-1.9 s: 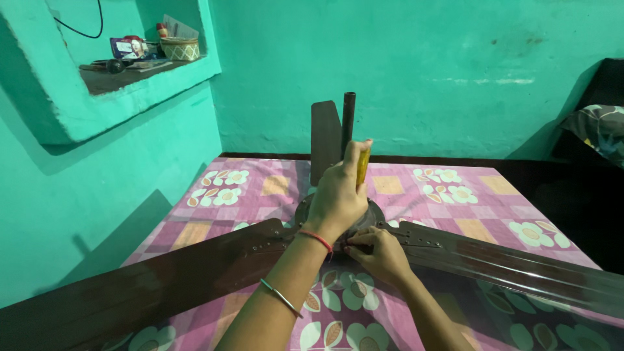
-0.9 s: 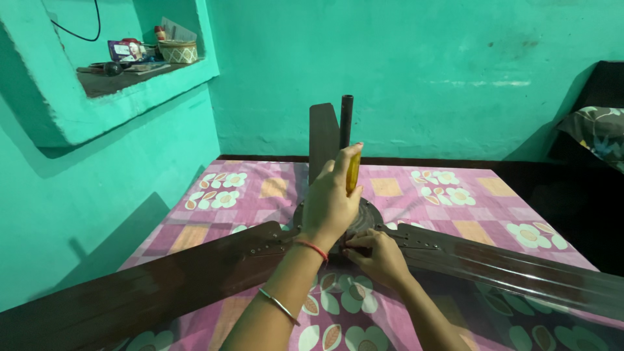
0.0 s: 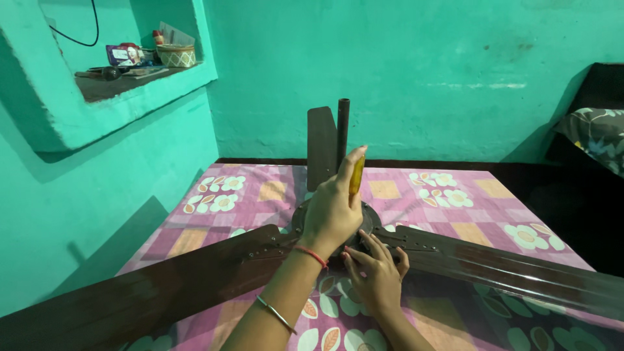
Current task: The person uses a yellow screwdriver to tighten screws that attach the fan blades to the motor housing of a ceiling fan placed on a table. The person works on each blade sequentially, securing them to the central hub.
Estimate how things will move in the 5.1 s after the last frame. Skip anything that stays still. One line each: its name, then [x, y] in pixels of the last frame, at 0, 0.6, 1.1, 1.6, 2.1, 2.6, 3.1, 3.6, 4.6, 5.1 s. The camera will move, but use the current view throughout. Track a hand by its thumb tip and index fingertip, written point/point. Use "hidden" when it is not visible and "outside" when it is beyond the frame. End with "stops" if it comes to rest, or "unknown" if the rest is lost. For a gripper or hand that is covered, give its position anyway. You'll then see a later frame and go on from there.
yellow screwdriver: [356, 182] [357, 185] [359, 181] [359, 182] [359, 180] [360, 182] [365, 183] [363, 182] [344, 185] [302, 201]
left hand: [359, 192]/[362, 145] [361, 192]/[360, 148] [364, 184]/[364, 143] [366, 181]/[365, 146] [368, 184]/[365, 150] [368, 183]/[366, 148] [371, 182]/[375, 146] [372, 181]/[372, 148] [354, 181]/[345, 146] [310, 190]/[280, 166]

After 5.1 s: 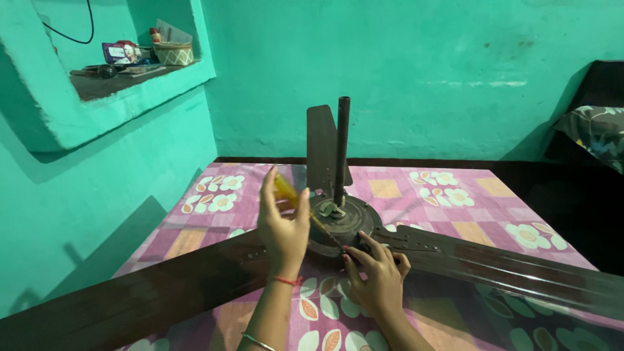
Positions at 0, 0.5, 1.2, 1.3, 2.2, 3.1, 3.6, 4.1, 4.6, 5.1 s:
yellow screwdriver: [298, 203] [306, 237] [346, 277] [344, 282] [348, 311] stops
small dark screw: [345, 252] hidden hidden hidden hidden [340, 244] [292, 215] hidden hidden hidden
left hand: [307, 192]/[276, 168] [298, 226]/[273, 214] [338, 287]/[338, 275] [339, 294]/[335, 283] [351, 251]/[347, 246] [339, 241]/[337, 236] [292, 215]/[292, 211] [251, 207]/[253, 204] [246, 218]/[254, 216] [245, 218]/[251, 218]
right hand: [346, 261]/[347, 247] [356, 257]/[357, 247] [368, 268]/[378, 261] [357, 287]/[366, 273] [358, 267]/[355, 248] [355, 267]/[347, 248] [327, 247]/[324, 238] [273, 209]/[272, 208] [268, 210]/[264, 212] [265, 217]/[264, 220]

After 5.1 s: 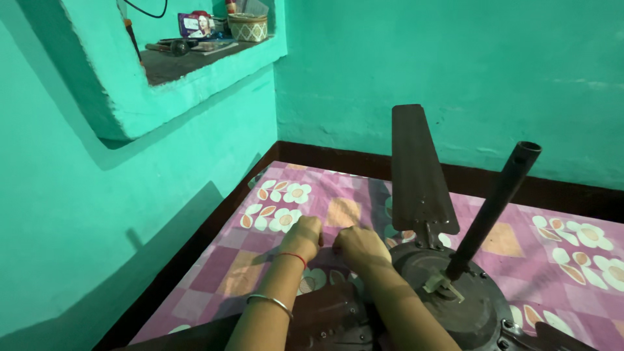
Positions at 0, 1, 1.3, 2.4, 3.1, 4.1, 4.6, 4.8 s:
yellow screwdriver: outside outside outside outside outside [592, 336] [613, 312] [616, 310]
brown three-blade ceiling fan: [449, 297] [449, 297] [449, 297] [458, 332] [467, 323] [469, 314] stops
left hand: [315, 242]/[321, 243] [330, 253]/[331, 243] [380, 268]/[368, 249] [453, 346]/[426, 312] outside [615, 341]/[596, 277] outside outside
right hand: [339, 248]/[336, 250] [365, 265]/[361, 258] [393, 295]/[380, 274] outside/[508, 337] outside outside outside/[533, 348] outside/[534, 349]

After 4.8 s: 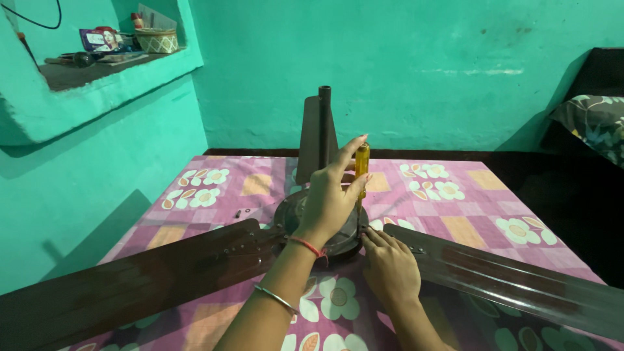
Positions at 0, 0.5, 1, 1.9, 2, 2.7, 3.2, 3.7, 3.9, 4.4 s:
yellow screwdriver: [362, 172] [361, 170] [364, 164] [363, 169] [363, 168] [367, 166] [366, 167] [371, 167] stops
left hand: [371, 175]/[363, 135] [371, 174]/[365, 132] [377, 170]/[372, 126] [372, 174]/[367, 126] [375, 177]/[369, 129] [382, 176]/[377, 131] [381, 173]/[374, 129] [385, 164]/[387, 128] [385, 166]/[385, 129] [390, 168]/[387, 129]
right hand: [373, 260]/[363, 232] [372, 261]/[363, 232] [374, 261]/[363, 233] [372, 248]/[362, 235] [370, 244]/[364, 235] [363, 244]/[364, 235] stops

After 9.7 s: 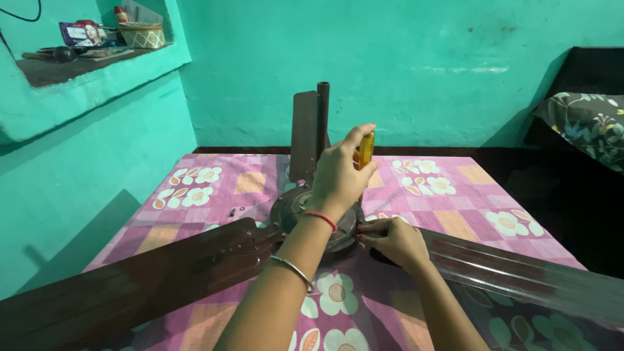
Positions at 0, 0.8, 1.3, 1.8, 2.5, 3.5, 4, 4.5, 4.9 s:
yellow screwdriver: [365, 156] [371, 158] [374, 159] stops
left hand: [378, 162]/[373, 122] [380, 158]/[384, 123] [382, 161]/[384, 124] [384, 158]/[386, 123] [391, 158]/[394, 123] [382, 159]/[386, 121] [387, 158]/[390, 121] stops

